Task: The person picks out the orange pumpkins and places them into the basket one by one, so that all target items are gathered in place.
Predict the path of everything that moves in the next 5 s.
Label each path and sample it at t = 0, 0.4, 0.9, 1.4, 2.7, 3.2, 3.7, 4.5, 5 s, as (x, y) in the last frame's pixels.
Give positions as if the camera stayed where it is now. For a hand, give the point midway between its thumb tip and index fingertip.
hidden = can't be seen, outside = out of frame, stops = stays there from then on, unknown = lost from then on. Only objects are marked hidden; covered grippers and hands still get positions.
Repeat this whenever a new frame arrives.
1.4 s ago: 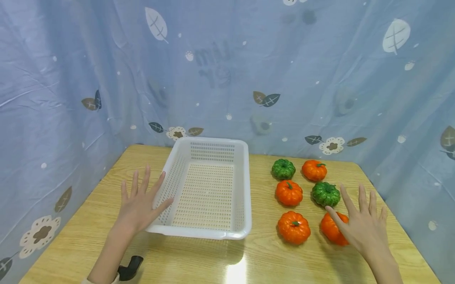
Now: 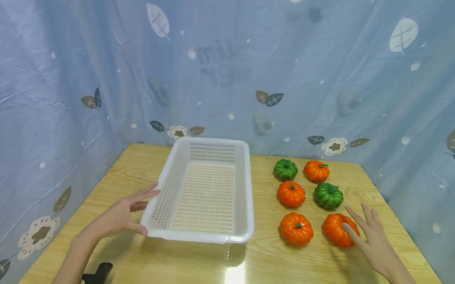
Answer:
orange pumpkin: (341, 230) (341, 230) (341, 230) (341, 230) (345, 230) (346, 228) (337, 228) (312, 209) (290, 190)
right hand: (349, 216) (361, 214) (357, 222) (350, 227) (345, 226) (345, 223) (334, 221) (310, 203) (286, 186)

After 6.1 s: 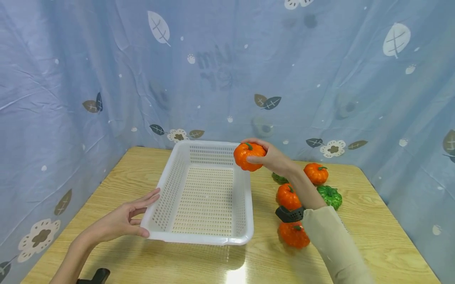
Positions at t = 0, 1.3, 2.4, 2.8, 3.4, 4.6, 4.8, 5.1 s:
orange pumpkin: (250, 155) (203, 146) (195, 167) stops
right hand: (245, 152) (201, 143) (192, 167) (192, 167) (197, 165) (196, 165) (197, 164) (201, 154)

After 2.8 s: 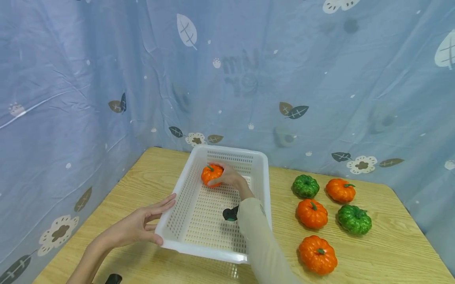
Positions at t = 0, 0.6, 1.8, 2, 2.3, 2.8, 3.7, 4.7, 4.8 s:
right hand: (208, 173) (214, 171) (213, 171) (214, 171) (219, 160) (237, 145) (291, 198) (334, 240) (332, 242)

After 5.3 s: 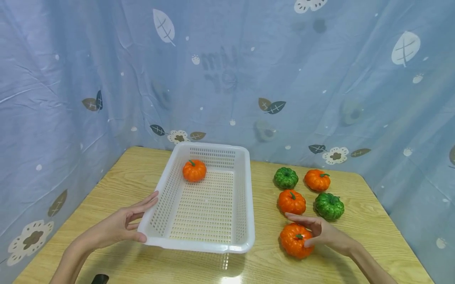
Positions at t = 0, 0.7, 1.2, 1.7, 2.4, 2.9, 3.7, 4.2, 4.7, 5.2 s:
orange pumpkin: (296, 241) (294, 241) (298, 234) (296, 216) (273, 178) (239, 160) (228, 165) (223, 167) (222, 169) (223, 175)
right hand: (298, 231) (291, 241) (293, 229) (290, 211) (267, 173) (234, 155) (223, 163) (218, 166) (219, 170) (220, 176)

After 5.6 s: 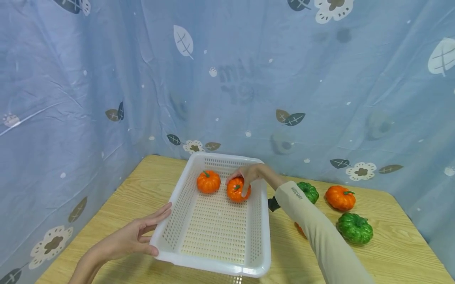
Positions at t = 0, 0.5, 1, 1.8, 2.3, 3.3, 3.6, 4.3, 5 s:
orange pumpkin: (300, 229) (300, 229) (300, 229) (300, 229) (300, 229) (300, 229) (300, 229) (327, 245) (321, 245)
right hand: (234, 191) (235, 189) (239, 187) (261, 167) (290, 182) (309, 206) (314, 212) (314, 228) (303, 233)

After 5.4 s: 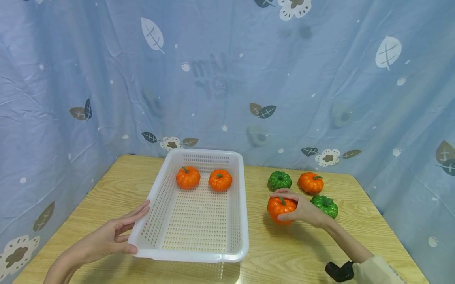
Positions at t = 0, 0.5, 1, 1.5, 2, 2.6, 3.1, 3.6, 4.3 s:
orange pumpkin: (282, 208) (277, 202) (266, 195) (238, 196) (209, 215) (190, 225) (182, 223) (181, 224) (181, 227)
right hand: (277, 207) (271, 200) (262, 193) (235, 194) (208, 213) (189, 229) (179, 227) stops

